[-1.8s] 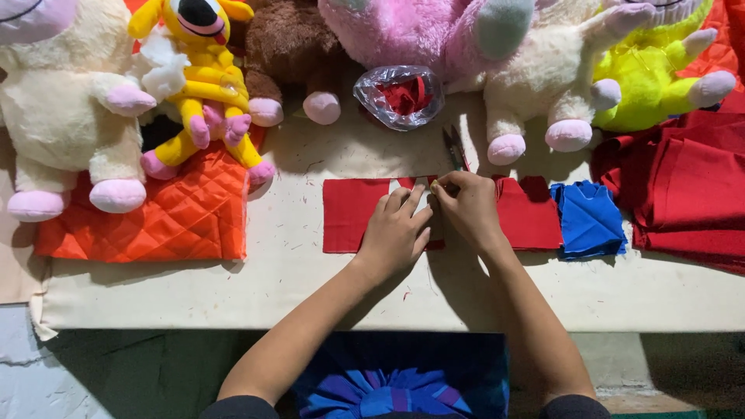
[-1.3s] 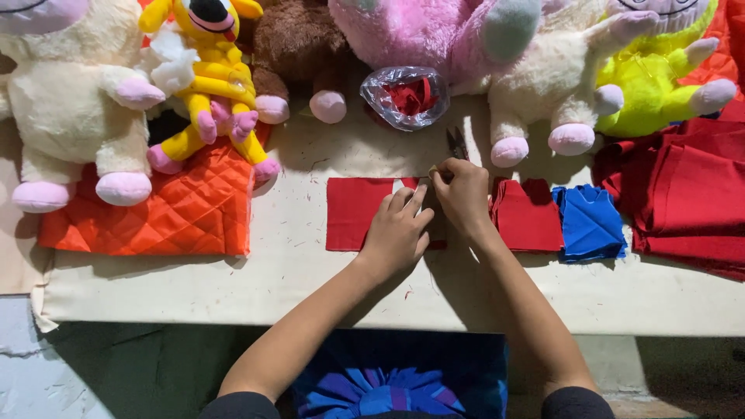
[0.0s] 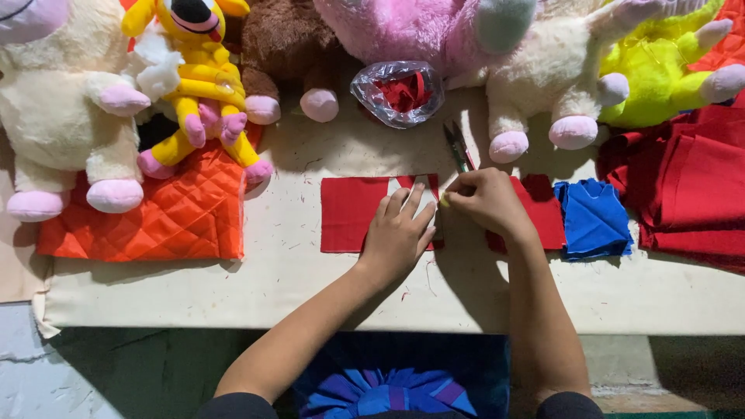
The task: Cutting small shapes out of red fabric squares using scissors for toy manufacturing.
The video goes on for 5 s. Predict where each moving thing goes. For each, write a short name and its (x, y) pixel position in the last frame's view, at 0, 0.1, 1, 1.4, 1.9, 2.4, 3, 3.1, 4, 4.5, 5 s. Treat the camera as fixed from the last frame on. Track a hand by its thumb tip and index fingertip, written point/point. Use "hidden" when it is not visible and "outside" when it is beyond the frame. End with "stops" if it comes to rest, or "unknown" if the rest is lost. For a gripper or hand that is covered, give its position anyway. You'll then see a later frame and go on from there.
yellow tailor's chalk: (445, 201) (447, 187) (428, 172) (416, 176) (417, 174) (419, 173) (408, 184) (408, 186) (405, 187) (401, 176) (410, 154)
white paper pattern template: (413, 205) (413, 205) (409, 203) (402, 195) (400, 195) (401, 195) (401, 196) (400, 195) (396, 195) (394, 194) (406, 196)
left hand: (432, 229)/(431, 206) (431, 230)/(431, 206) (428, 230)/(426, 217) (423, 233)/(418, 230) (423, 233)/(418, 232) (424, 233)/(418, 231) (418, 238)/(413, 236) (416, 238)/(413, 237) (409, 239)/(402, 234) (404, 241)/(412, 201) (413, 239)/(408, 235)
right hand: (448, 199)/(447, 196) (450, 185)/(448, 180) (433, 172)/(427, 167) (425, 169)/(415, 170) (425, 172)/(412, 177) (431, 168)/(415, 170) (424, 179)/(412, 185) (425, 181)/(413, 189) (410, 188)/(409, 192) (408, 180)/(403, 181) (416, 161)/(412, 151)

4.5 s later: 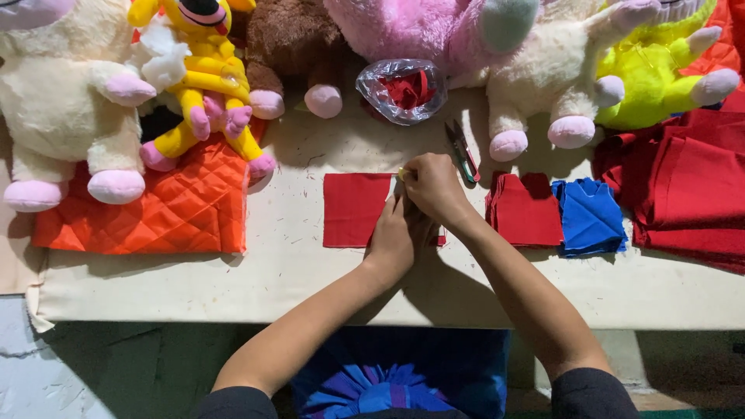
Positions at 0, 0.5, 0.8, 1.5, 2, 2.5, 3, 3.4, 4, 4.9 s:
yellow tailor's chalk: (403, 173) (413, 151) (439, 155) (449, 233) (452, 225) (451, 228) (444, 235) (442, 236) (436, 236) (390, 235)
white paper pattern template: (396, 191) (406, 193) (413, 194) (426, 216) (426, 216) (427, 217) (427, 216) (425, 216) (424, 216) (430, 209)
left hand: (406, 237)/(414, 197) (413, 236)/(409, 232) (421, 229)/(423, 218) (416, 210)/(418, 213) (423, 209)/(425, 210) (408, 228)/(426, 206) (408, 229)/(426, 206) (422, 203)/(420, 207) (419, 203)/(418, 209) (415, 207)/(414, 215)
right hand: (410, 178)/(404, 178) (419, 158)/(415, 149) (443, 162)/(441, 152) (462, 233)/(455, 229) (460, 226)/(455, 219) (459, 229)/(455, 223) (457, 236)/(451, 232) (453, 240)/(448, 234) (445, 239)/(440, 235) (394, 239)/(392, 237)

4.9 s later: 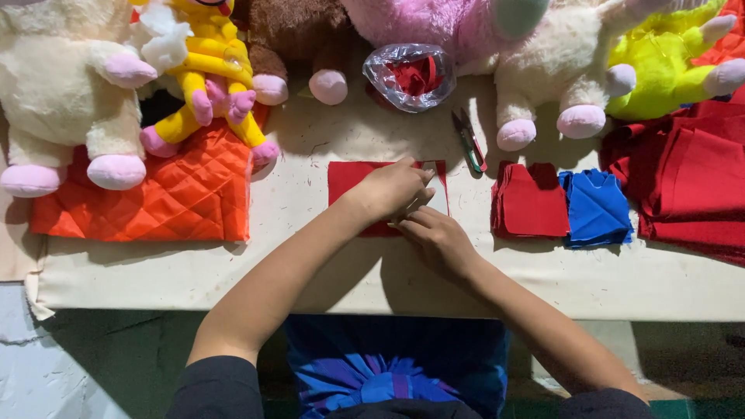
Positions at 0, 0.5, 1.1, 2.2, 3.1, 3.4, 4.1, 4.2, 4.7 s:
yellow tailor's chalk: (393, 225) (393, 226) (468, 156) hidden hidden hidden hidden hidden (441, 128)
white paper pattern template: (433, 199) (435, 199) (427, 200) hidden (411, 202) (412, 198) (414, 195) (414, 195) (383, 185)
left hand: (418, 197)/(416, 205) (426, 196)/(416, 207) (422, 207)/(423, 203) (425, 232)/(430, 229) (421, 239)/(423, 226) (423, 235)/(420, 217) (419, 236)/(422, 207) (417, 236)/(422, 207) (402, 200)/(399, 205)
right hand: (398, 229)/(395, 226) (405, 228)/(399, 226) (480, 156)/(479, 154) (393, 222)/(385, 229) (387, 204)/(387, 203) (385, 189)/(387, 188) (395, 165)/(395, 167) (393, 157)/(394, 155) (442, 132)/(446, 128)

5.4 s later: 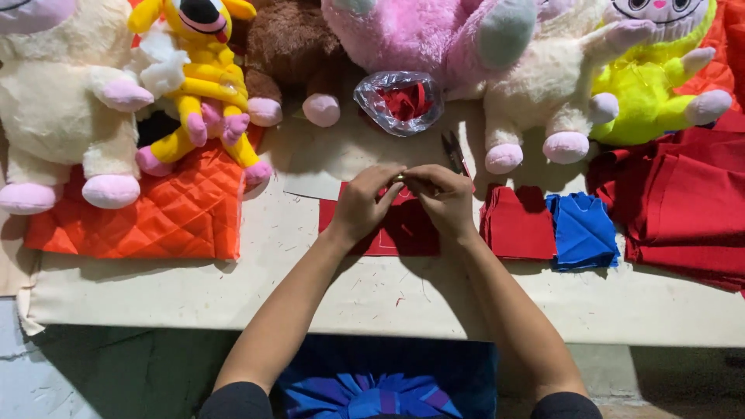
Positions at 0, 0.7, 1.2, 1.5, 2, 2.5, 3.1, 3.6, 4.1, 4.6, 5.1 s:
yellow tailor's chalk: (399, 177) (341, 168) (299, 162) stops
red fabric rectangle: (382, 225) (382, 225) (382, 225) (382, 225) (385, 225) (384, 225) (390, 221) (412, 196) (398, 188) (395, 184) (392, 209)
left hand: (402, 185)/(406, 169) (304, 158)/(303, 143) (402, 200)/(400, 184) (397, 199)/(391, 181) (396, 202)/(391, 194) (390, 193)/(388, 182) (388, 188)/(386, 185) (368, 165)/(369, 169) (350, 143)/(352, 164) (358, 154)/(346, 139) (404, 195)/(398, 191)
right hand: (407, 177)/(404, 172) (469, 157)/(469, 150) (455, 179)/(462, 176) (455, 182)/(462, 174) (426, 191)/(427, 178) (433, 190)/(427, 187) (423, 187)/(421, 184) (456, 161)/(455, 159) (438, 165)/(442, 166) (435, 169)/(436, 171) (438, 168)/(442, 151)

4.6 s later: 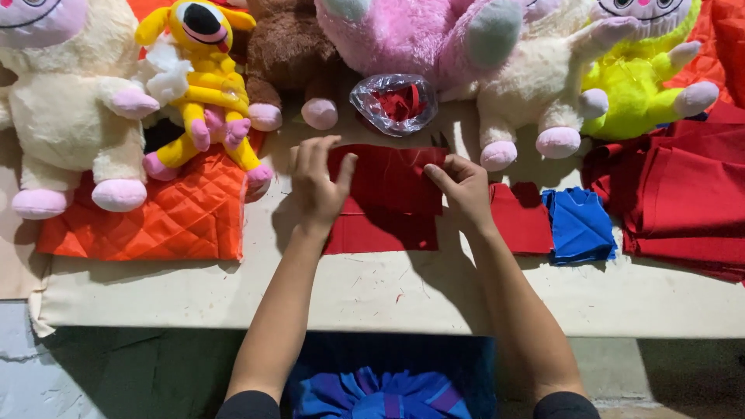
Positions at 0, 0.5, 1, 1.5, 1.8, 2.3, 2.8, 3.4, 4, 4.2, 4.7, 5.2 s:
red fabric rectangle: (387, 179) (385, 203) (379, 204) (378, 181) (388, 173) (381, 190) (378, 190) (414, 141) (390, 108) (354, 201) (382, 214) (385, 207)
thread snip scissors: (441, 141) (441, 141) (443, 163) (444, 175) (453, 157) (445, 161) (453, 156) (463, 145) (464, 151) (448, 163) (438, 170) (434, 173)
left hand: (353, 155)/(341, 140) (399, 194)/(393, 190) (381, 182)/(377, 179) (397, 153)/(396, 138) (397, 131)/(391, 95) (395, 166)/(388, 123) (384, 162)/(379, 122) (385, 133)/(374, 144) (276, 136)/(350, 100) (320, 133)/(385, 124) (395, 179)/(407, 170) (398, 175)/(406, 152)
right hand: (429, 167)/(430, 170) (433, 167)/(436, 150) (450, 175)/(449, 167) (443, 141)/(423, 139) (446, 110)/(430, 119) (422, 157)/(421, 151) (444, 148)/(433, 158) (447, 134)/(448, 132) (455, 143)/(456, 150) (423, 164)/(418, 161) (414, 182)/(414, 179) (409, 191)/(414, 189)

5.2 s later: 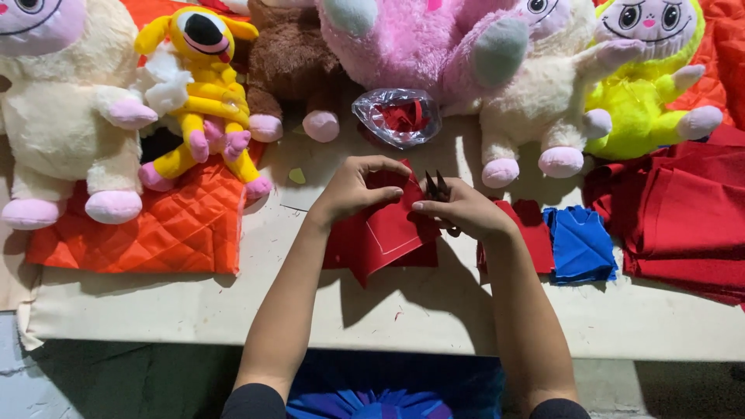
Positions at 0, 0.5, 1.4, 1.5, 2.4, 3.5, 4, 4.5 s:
thread snip scissors: (441, 199) (445, 171) (424, 175) stops
left hand: (401, 191)/(409, 167) (403, 193)/(410, 158) (405, 190)/(407, 150) (406, 190)/(408, 150) (407, 194)/(409, 150) (407, 197)/(411, 151) (408, 198)/(412, 152) (404, 193)/(405, 145)
right hand: (411, 207)/(417, 204) (437, 173)/(426, 177) (425, 173)/(431, 198) (424, 171)/(431, 199) (421, 170)/(429, 202) (421, 171)/(429, 198) stops

